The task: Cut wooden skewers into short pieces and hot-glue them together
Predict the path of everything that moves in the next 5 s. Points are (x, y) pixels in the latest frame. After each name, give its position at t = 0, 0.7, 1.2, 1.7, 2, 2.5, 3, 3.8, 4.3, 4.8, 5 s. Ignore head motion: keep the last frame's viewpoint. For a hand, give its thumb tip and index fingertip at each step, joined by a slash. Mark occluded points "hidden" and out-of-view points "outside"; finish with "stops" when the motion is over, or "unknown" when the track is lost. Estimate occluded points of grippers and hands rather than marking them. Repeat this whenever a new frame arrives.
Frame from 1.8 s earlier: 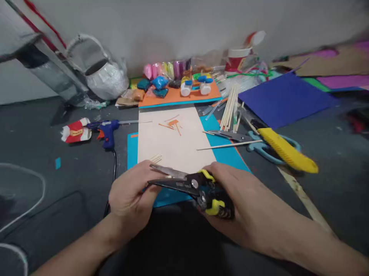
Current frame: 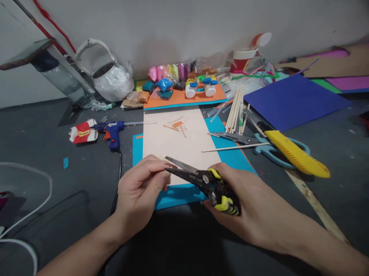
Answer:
left hand: (167, 171)/(175, 171) (170, 172)/(174, 184) (166, 170)/(177, 177) (166, 171)/(178, 179) (167, 169)/(169, 190) (168, 169)/(179, 183) (172, 171)/(178, 193) (172, 172)/(173, 195) (171, 171)/(175, 190) stops
right hand: (213, 201)/(213, 190) (214, 203)/(216, 198) (214, 200)/(217, 194) (219, 199)/(222, 196) (214, 201)/(217, 194) (212, 198)/(219, 194) (219, 198)/(223, 193) (217, 196)/(221, 194) (220, 204)/(221, 199) (220, 205)/(221, 200) (223, 201)/(224, 199)

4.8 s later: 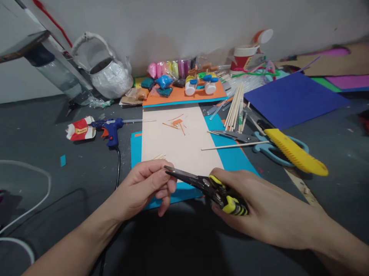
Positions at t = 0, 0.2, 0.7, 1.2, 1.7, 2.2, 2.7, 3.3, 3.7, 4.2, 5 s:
black and yellow snips: (210, 187) (209, 184) (209, 180) (212, 162) (206, 168) (208, 186) (204, 190) (211, 168) (209, 177) (212, 180) (212, 180)
short wooden skewer piece: (171, 172) (171, 173) (168, 168) (166, 163) (165, 164) (169, 170) (169, 173) (173, 169) hidden hidden hidden
left hand: (171, 171)/(172, 192) (171, 169)/(173, 190) (173, 165)/(177, 181) (171, 159)/(174, 167) (170, 163)/(169, 164) (175, 169)/(163, 167) (176, 172)/(162, 172) (176, 168)/(166, 169) (182, 171)/(184, 174) (178, 168)/(176, 174) (184, 167)/(177, 177)
right hand: (219, 203)/(220, 198) (222, 199)/(224, 197) (220, 194)/(222, 191) (221, 175)/(227, 169) (221, 182)/(221, 173) (216, 199)/(214, 185) (216, 204)/(213, 194) (215, 184)/(218, 176) (214, 192)/(222, 177) (231, 150)/(229, 154) (211, 185)/(213, 166)

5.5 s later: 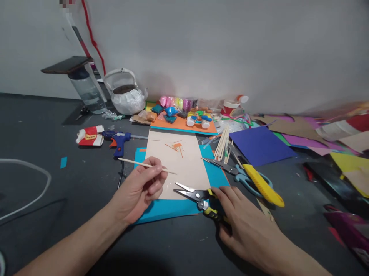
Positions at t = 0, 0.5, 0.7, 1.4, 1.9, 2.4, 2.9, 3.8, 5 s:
black and yellow snips: (205, 201) (207, 190) (199, 199) (194, 204) (194, 204) (196, 204) (195, 205) (194, 206) (200, 203)
long wooden skewer: (148, 166) (154, 172) (167, 179) (173, 180) stops
left hand: (167, 165)/(159, 168) (175, 168)/(168, 170) (179, 175)/(172, 179) (175, 180)/(171, 182) (176, 181)/(167, 182) stops
right hand: (225, 218)/(212, 191) (211, 207)/(202, 185) (204, 217)/(196, 196) (203, 219)/(195, 199) (204, 223)/(198, 208) (201, 219)/(197, 206) (202, 219)/(201, 213) stops

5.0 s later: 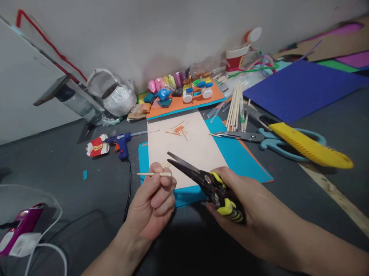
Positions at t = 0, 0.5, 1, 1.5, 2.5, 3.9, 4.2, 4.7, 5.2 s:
black and yellow snips: (211, 187) (208, 196) (206, 194) (208, 196) (208, 196) (208, 193) (207, 195) (208, 196) (209, 197)
left hand: (162, 174)/(159, 174) (165, 174)/(161, 176) (162, 174)/(161, 174) (167, 175)/(163, 179) (166, 176)/(159, 177) (161, 170)/(164, 176) (165, 172)/(160, 183) stops
right hand: (216, 205)/(215, 198) (223, 211)/(219, 205) (221, 209)/(213, 197) (223, 208)/(218, 200) (222, 212)/(217, 203) (222, 203)/(216, 197) (222, 203)/(215, 197) (225, 206)/(217, 201) (230, 201)/(222, 198)

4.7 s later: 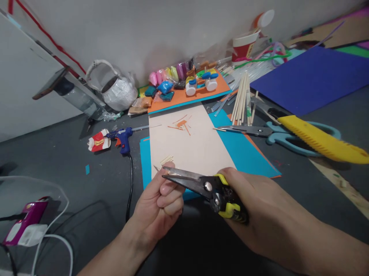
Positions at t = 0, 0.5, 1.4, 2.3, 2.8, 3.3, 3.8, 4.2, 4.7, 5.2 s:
black and yellow snips: (212, 192) (213, 193) (218, 185) (215, 188) (216, 186) (212, 193) (214, 192) (213, 193) (218, 156) (229, 158)
short wooden skewer piece: hidden hidden hidden hidden hidden hidden hidden hidden (174, 188) (187, 192)
long wooden skewer: (162, 172) (162, 168) (162, 170) (159, 172) (159, 171) (159, 173) (157, 170) (158, 171) (162, 162) (171, 162)
left hand: (169, 167)/(165, 179) (171, 168)/(165, 179) (167, 166)/(163, 182) (163, 164)/(162, 178) (163, 164)/(162, 179) (164, 166)/(162, 180) (164, 168)/(161, 175) (167, 170)/(163, 173) (169, 165)/(175, 171) (191, 174)/(197, 165)
right hand: (230, 202)/(223, 197) (235, 197)/(227, 193) (231, 195)/(224, 187) (230, 199)/(223, 190) (230, 194)/(225, 188) (229, 198)/(222, 192) (228, 201)/(219, 191) (233, 198)/(224, 195) (223, 170)/(233, 163) (210, 185)/(208, 187)

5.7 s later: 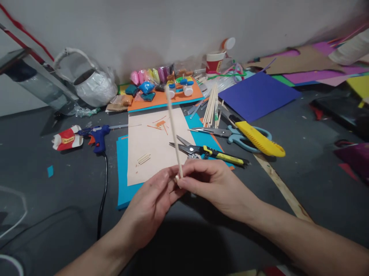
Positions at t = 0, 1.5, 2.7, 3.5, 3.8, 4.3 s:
short wooden skewer piece: (176, 178) (177, 186) (180, 191) (178, 189) hidden hidden
long wooden skewer: (174, 132) (213, 149) (195, 149) (200, 149) (200, 148) (178, 139)
left hand: (168, 170)/(186, 166) (181, 186)/(184, 196) (182, 191)/(185, 206) (183, 189)/(183, 203) (183, 186)/(188, 198) (172, 176)/(177, 188)
right hand: (176, 180)/(178, 188) (177, 181)/(183, 183) (176, 186)/(188, 188) (175, 180)/(186, 185) (174, 179)/(186, 186) (197, 161)/(195, 154)

